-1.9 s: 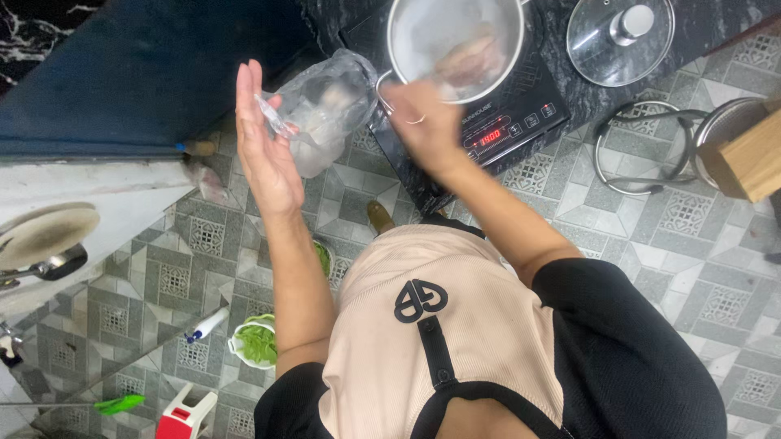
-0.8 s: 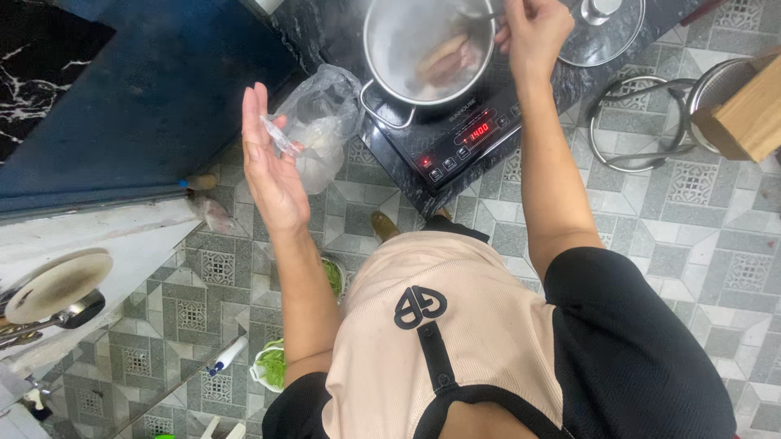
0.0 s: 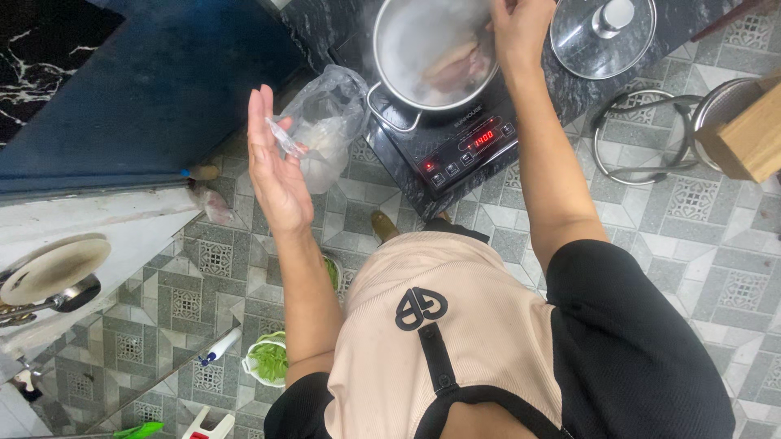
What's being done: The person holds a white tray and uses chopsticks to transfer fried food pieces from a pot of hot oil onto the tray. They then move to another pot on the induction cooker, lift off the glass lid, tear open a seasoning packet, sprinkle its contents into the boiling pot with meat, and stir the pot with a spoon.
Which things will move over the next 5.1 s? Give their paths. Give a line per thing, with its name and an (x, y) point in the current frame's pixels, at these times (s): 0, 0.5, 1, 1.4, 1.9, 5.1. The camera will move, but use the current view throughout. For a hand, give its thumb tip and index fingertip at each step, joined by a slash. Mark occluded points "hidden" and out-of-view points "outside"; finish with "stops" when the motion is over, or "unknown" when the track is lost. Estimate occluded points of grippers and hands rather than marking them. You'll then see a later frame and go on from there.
metal spoon: (487, 27) (461, 35) (434, 44) (412, 51) (425, 64) hidden
left hand: (256, 137)/(255, 93) (256, 147)/(253, 98) (253, 150)/(250, 102) (253, 152)/(248, 104) (256, 151)/(253, 102) (250, 156)/(247, 106)

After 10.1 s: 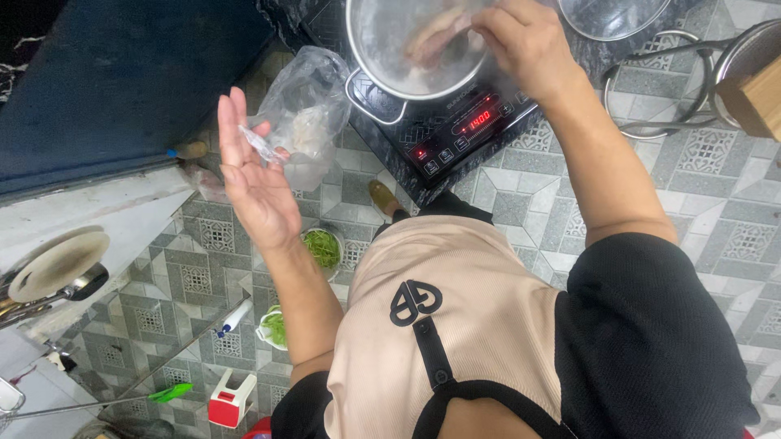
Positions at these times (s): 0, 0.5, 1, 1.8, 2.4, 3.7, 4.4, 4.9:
metal spoon: (475, 33) hidden hidden (442, 74) (433, 72) (395, 61) (295, 122) (431, 31)
left hand: (227, 167)/(229, 105) (225, 167)/(228, 108) (230, 167)/(231, 108) (227, 167)/(230, 108) (224, 168)/(227, 108) (225, 160)/(226, 100) (221, 139)/(220, 80) (226, 145)/(231, 85)

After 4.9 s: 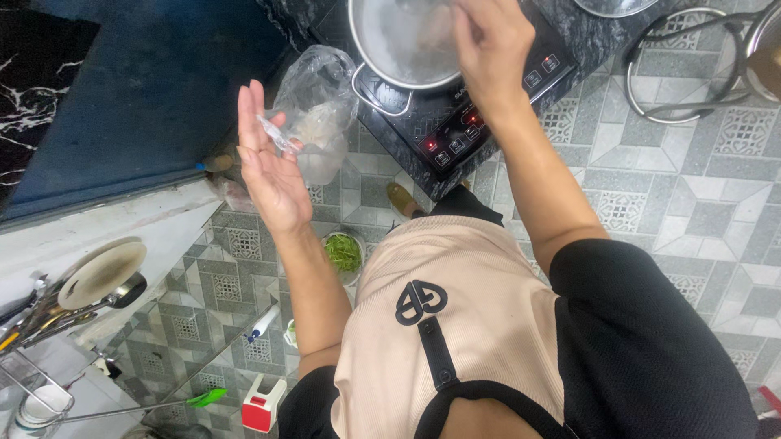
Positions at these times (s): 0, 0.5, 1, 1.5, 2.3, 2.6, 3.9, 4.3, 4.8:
metal spoon: (437, 24) (407, 45) (379, 65) (403, 71) (304, 120) (416, 58) (381, 76) (377, 50) (381, 71)
left hand: (242, 147)/(246, 92) (230, 156)/(232, 100) (230, 155)/(231, 102) (233, 155)/(235, 99) (234, 152)/(236, 95) (230, 156)/(237, 105) (224, 167)/(230, 112) (227, 166)/(231, 106) (229, 158)/(236, 104)
right hand: (453, 10)/(452, 1) (382, 31)/(371, 15) (393, 77)/(380, 63) (429, 66)/(423, 57) (340, 137)/(325, 122) (437, 54)/(434, 43) (394, 85)/(395, 78) (393, 63)/(391, 45) (397, 101)/(391, 80)

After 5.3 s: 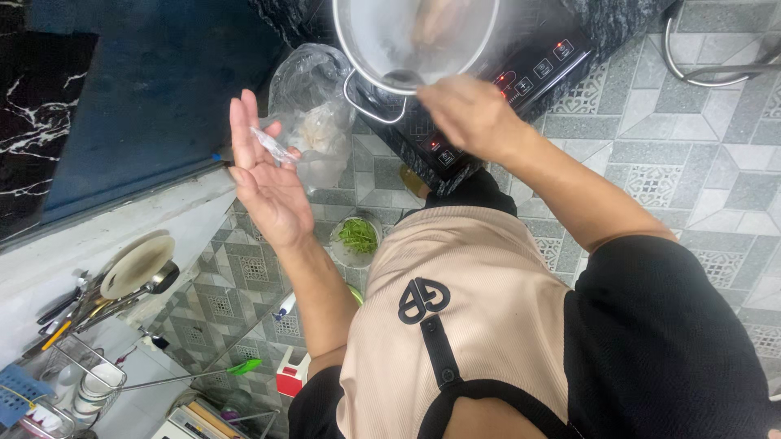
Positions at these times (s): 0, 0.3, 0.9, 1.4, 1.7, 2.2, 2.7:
metal spoon: (406, 79) (415, 51) (401, 57) (377, 53) (321, 131) (336, 92) (440, 3)
left hand: (235, 168)/(238, 107) (235, 169)/(237, 104) (238, 171)/(240, 106) (248, 163)/(248, 100) (240, 158)/(239, 95) (231, 161)/(231, 95) (239, 150)/(244, 85)
right hand: (431, 100)/(424, 87) (465, 37)/(455, 35) (414, 67)/(414, 57) (416, 56)/(408, 48) (356, 142)/(335, 126) (371, 96)/(359, 83) (492, 7)/outside

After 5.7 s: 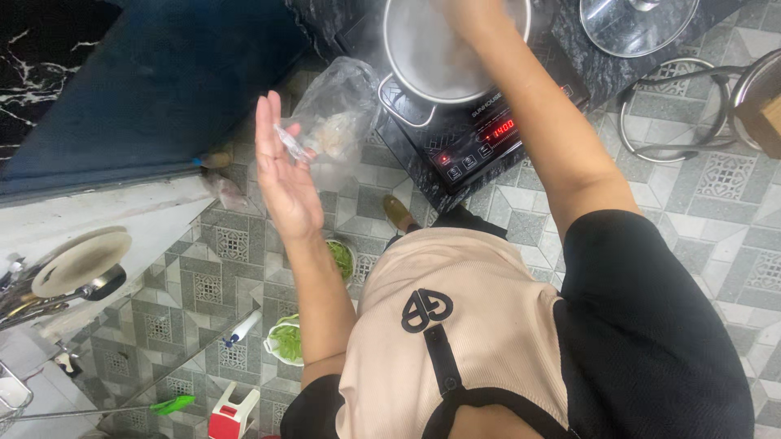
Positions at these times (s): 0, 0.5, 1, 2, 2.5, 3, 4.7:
metal spoon: hidden hidden (409, 66) (333, 138) (360, 100) (508, 36) (496, 41)
left hand: (262, 153)/(263, 99) (267, 153)/(267, 98) (266, 152)/(266, 98) (257, 146)/(257, 91) (250, 148)/(256, 91) (269, 151)/(277, 95) (269, 156)/(277, 106)

